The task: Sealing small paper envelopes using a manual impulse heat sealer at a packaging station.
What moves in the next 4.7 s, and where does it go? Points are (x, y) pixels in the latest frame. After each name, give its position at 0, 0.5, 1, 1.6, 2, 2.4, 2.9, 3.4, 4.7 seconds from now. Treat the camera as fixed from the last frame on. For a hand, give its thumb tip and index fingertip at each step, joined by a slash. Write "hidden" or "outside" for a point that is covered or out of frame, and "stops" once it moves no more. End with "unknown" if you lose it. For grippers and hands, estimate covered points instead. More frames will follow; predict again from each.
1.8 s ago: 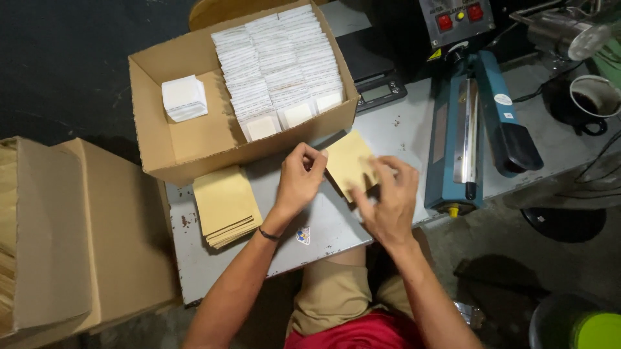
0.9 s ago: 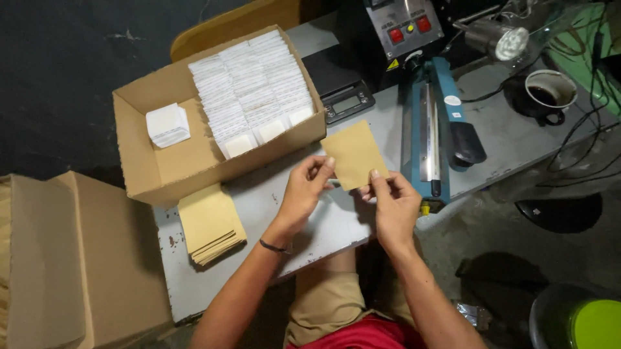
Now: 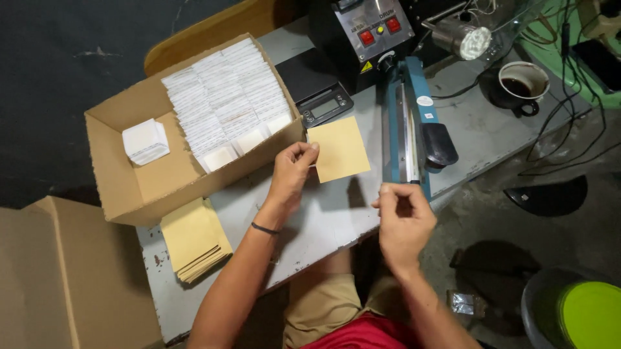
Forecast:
tan paper envelope: (339, 149) (379, 136) (388, 136) stops
blue heat sealer lever with black handle: (427, 113) (427, 113) (427, 113) (427, 113) (427, 113) (427, 113) (428, 112) (420, 132) (421, 135)
left hand: (314, 147)/(315, 154) (359, 127)/(358, 134) (369, 128)/(370, 134) (370, 127)/(371, 133) (370, 127)/(371, 133) (371, 127)/(371, 133) (371, 125)/(365, 135) (370, 128)/(370, 134) (364, 118)/(365, 123)
right hand: (386, 188)/(384, 193) (378, 191)/(426, 164) (381, 192)/(427, 156) (384, 193)/(426, 155) (384, 195)/(425, 159) (383, 198)/(426, 158) (403, 177)/(444, 139) (390, 194)/(417, 169) (392, 192)/(416, 174)

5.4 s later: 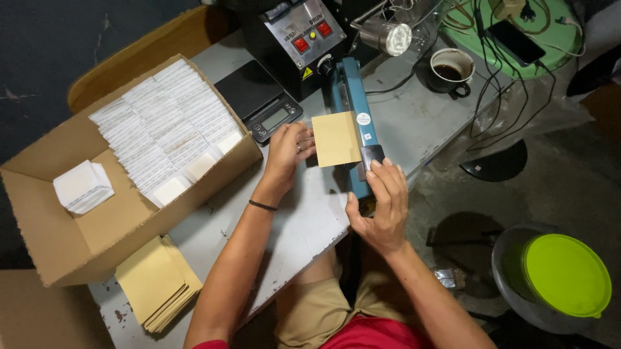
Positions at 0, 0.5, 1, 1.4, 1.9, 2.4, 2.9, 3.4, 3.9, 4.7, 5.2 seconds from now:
tan paper envelope: (337, 139) (337, 139) (337, 139) (337, 138) (336, 138) (337, 139) (337, 139) (322, 148) (278, 181) (255, 216) (250, 214)
blue heat sealer lever with black handle: (367, 133) (366, 133) (366, 133) (367, 133) (366, 133) (367, 133) (367, 133) (371, 111) stops
left hand: (304, 125)/(305, 128) (323, 131)/(325, 140) (325, 136)/(325, 142) (324, 135)/(324, 139) (322, 137)/(322, 140) (317, 127)/(311, 131) (323, 137)/(322, 141) (303, 144)/(304, 148) (261, 183)/(263, 189) (243, 193)/(245, 192) (224, 193)/(229, 194)
right hand: (350, 193)/(367, 173) (349, 192)/(368, 174) (349, 192)/(368, 173) (349, 192)/(367, 174) (349, 192)/(368, 174) (350, 191)/(368, 173) (349, 191)/(368, 172) (356, 198)/(378, 177) (283, 185)/(296, 158) (257, 196)/(259, 198) (273, 186)/(271, 191)

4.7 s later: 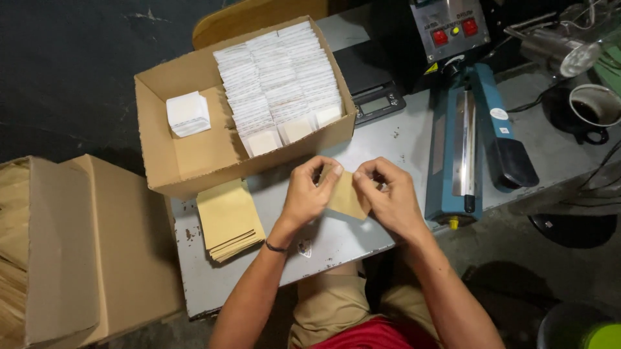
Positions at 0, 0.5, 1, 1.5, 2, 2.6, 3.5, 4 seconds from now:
tan paper envelope: (346, 192) (342, 188) (338, 184) (342, 184) (261, 206) (204, 216) stops
left hand: (340, 166)/(341, 165) (323, 160)/(324, 163) (312, 154)/(313, 162) (299, 154)/(309, 165) (232, 225)/(234, 230) (186, 233)/(184, 246) (191, 233)/(195, 217) (195, 234)/(187, 220)
right hand: (356, 174)/(357, 176) (375, 169)/(371, 174) (362, 193)/(379, 189) (365, 198)/(359, 198) (293, 212)/(292, 211) (234, 219)/(242, 209) (235, 219)/(227, 205) (249, 215)/(248, 212)

